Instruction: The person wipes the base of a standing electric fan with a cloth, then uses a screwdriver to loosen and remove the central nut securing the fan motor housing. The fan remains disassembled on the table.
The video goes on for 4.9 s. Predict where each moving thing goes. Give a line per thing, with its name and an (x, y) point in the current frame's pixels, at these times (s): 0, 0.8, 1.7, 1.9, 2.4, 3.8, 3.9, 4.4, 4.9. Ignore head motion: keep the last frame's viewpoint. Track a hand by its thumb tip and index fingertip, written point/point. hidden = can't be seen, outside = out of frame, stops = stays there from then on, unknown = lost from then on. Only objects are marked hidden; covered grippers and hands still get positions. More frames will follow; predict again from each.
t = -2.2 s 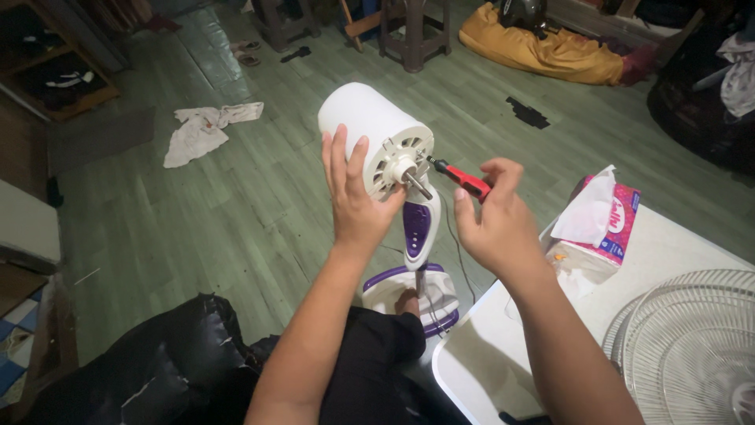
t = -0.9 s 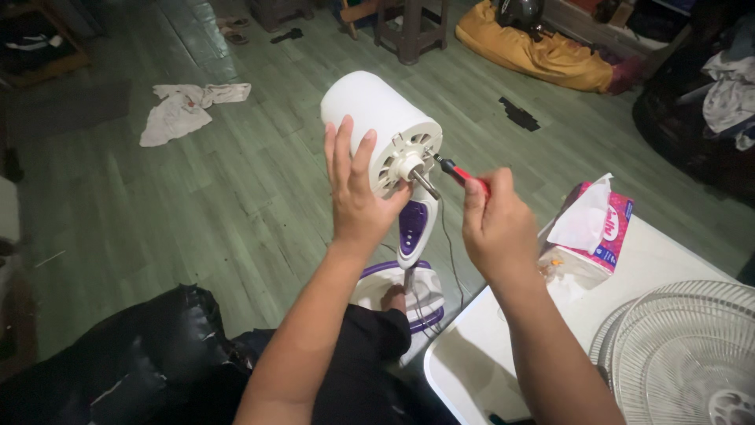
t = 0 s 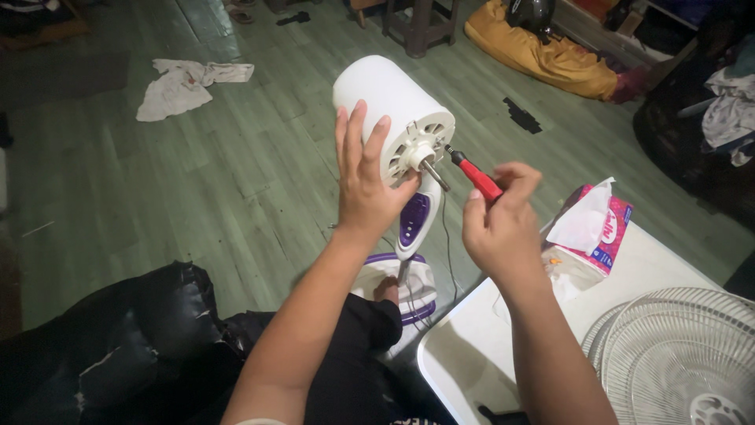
right hand: (475, 186)/(504, 169) (483, 182)/(501, 175) (476, 185)/(493, 180) (473, 187)/(500, 172) (480, 181)/(494, 179) (473, 184)/(495, 170) (476, 175)/(492, 172) (476, 172)/(493, 171) (481, 169)/(493, 176)

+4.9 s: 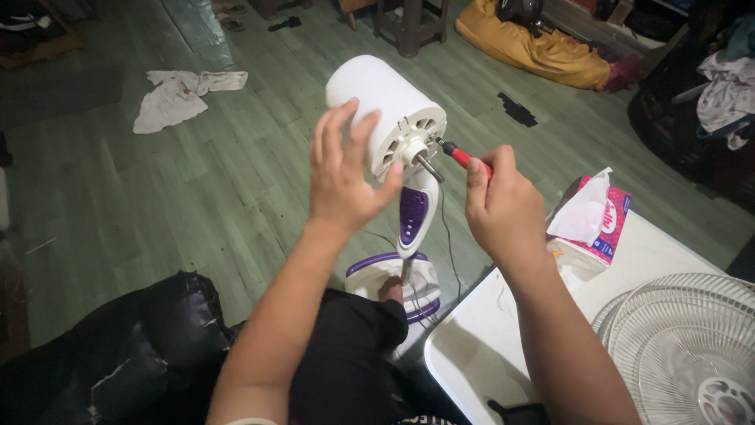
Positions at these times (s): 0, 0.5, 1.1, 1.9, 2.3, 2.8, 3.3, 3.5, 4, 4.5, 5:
red and black screwdriver: (464, 158) (462, 167) (467, 163) (468, 165) (457, 173) (463, 160) (461, 160) (457, 154) (455, 159) (458, 154) (461, 162)
left hand: (398, 165)/(375, 113) (392, 150)/(357, 68) (410, 148)/(366, 70) (410, 146)/(400, 93) (402, 143)/(398, 89) (402, 141)/(391, 85) (400, 142)/(386, 88) stops
right hand: (473, 162)/(486, 168) (462, 180)/(481, 161) (469, 179)/(482, 157) (469, 181)/(479, 164) (456, 186)/(472, 173) (466, 170)/(481, 162) (463, 166)/(481, 159) (466, 160)/(478, 169) (456, 168)/(473, 163) (466, 163)/(482, 167) (459, 170)/(480, 163)

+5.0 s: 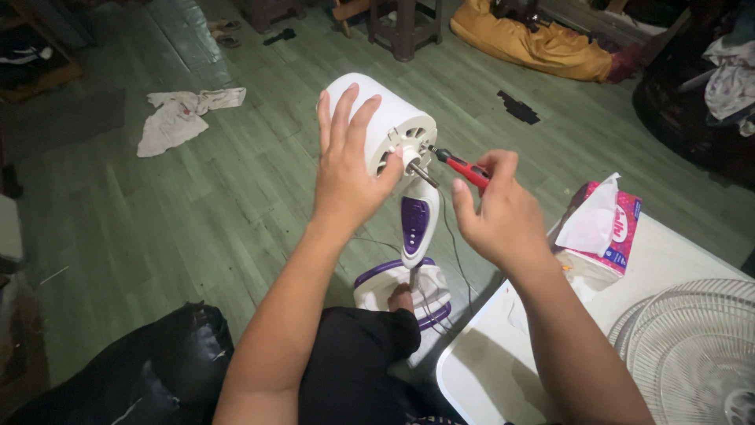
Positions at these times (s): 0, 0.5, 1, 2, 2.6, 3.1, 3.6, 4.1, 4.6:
left hand: (396, 155)/(376, 99) (398, 156)/(378, 100) (405, 183)/(330, 142) (406, 169)/(369, 105) (402, 154)/(389, 110) (404, 156)/(390, 112) (403, 158)/(389, 112) (396, 152)/(381, 106) (394, 150)/(378, 105)
right hand: (462, 177)/(484, 168) (467, 177)/(484, 167) (476, 183)/(488, 166) (469, 177)/(483, 187) (464, 186)/(488, 175) (465, 182)/(487, 169) (467, 179)/(487, 169) (459, 176)/(476, 169) (466, 167)/(481, 173)

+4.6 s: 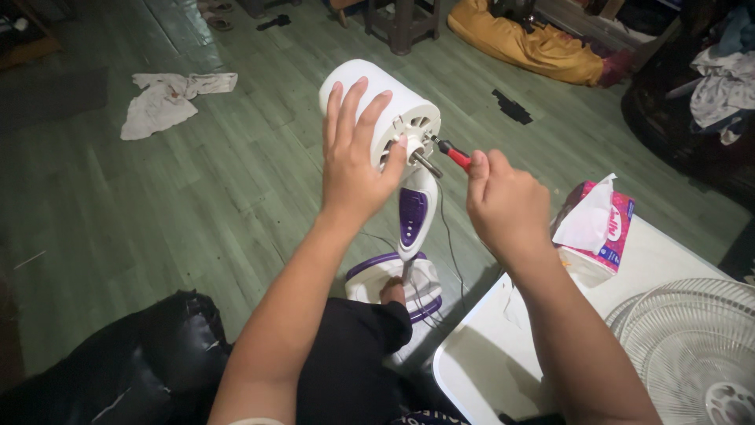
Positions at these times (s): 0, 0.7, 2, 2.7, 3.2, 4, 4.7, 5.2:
red and black screwdriver: (458, 156) (468, 155) (468, 177) (471, 174) (458, 176) (458, 181) (463, 199) (467, 204)
left hand: (400, 144)/(387, 96) (402, 148)/(390, 101) (405, 149)/(406, 99) (418, 145)/(418, 102) (403, 137)/(399, 101) (400, 152)/(397, 113) (409, 165)/(412, 129) (412, 168)/(419, 130)
right hand: (471, 165)/(485, 172) (467, 166)/(490, 154) (465, 189)/(480, 170) (471, 185)/(483, 169) (455, 190)/(469, 171) (461, 197)/(477, 178) (464, 215)/(481, 196) (466, 221)/(485, 203)

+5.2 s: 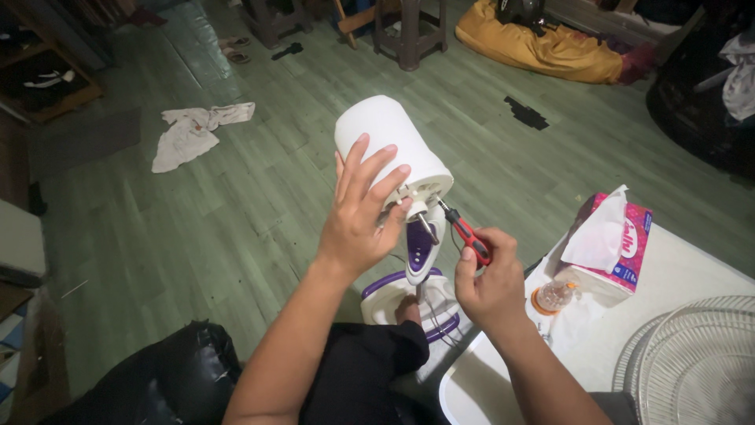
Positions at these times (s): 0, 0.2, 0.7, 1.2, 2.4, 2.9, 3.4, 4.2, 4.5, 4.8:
white and purple standing fan with bare motor housing: (398, 156) (402, 155) (403, 151) (406, 151) (348, 311) stops
right hand: (467, 250)/(484, 232) (464, 249)/(483, 232) (469, 239)/(487, 227) (464, 242)/(473, 247) (474, 274)/(485, 250) (481, 308)/(492, 279) (479, 321)/(477, 292) (493, 347)/(496, 321) (503, 346)/(513, 322) (502, 337)/(504, 311)

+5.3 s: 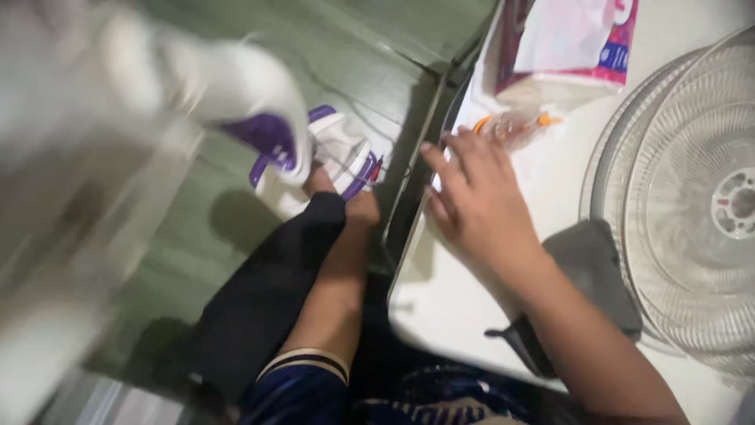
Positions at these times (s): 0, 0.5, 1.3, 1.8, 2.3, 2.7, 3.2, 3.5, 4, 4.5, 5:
red and black screwdriver: (375, 171) hidden hidden (358, 153) hidden outside outside outside outside outside outside
white and purple standing fan with bare motor housing: (153, 89) (153, 89) (153, 89) (153, 89) (153, 89) outside outside outside outside outside outside
left hand: (374, 194)/(372, 192) (372, 175)/(368, 179) (380, 193)/(372, 197) (348, 161)/(337, 159) (382, 257)/(356, 163) unknown
right hand: (431, 197)/(427, 149) (449, 196)/(459, 149) (453, 195)/(451, 156) (433, 184)/(430, 130) (355, 147)/outside outside outside outside outside outside outside

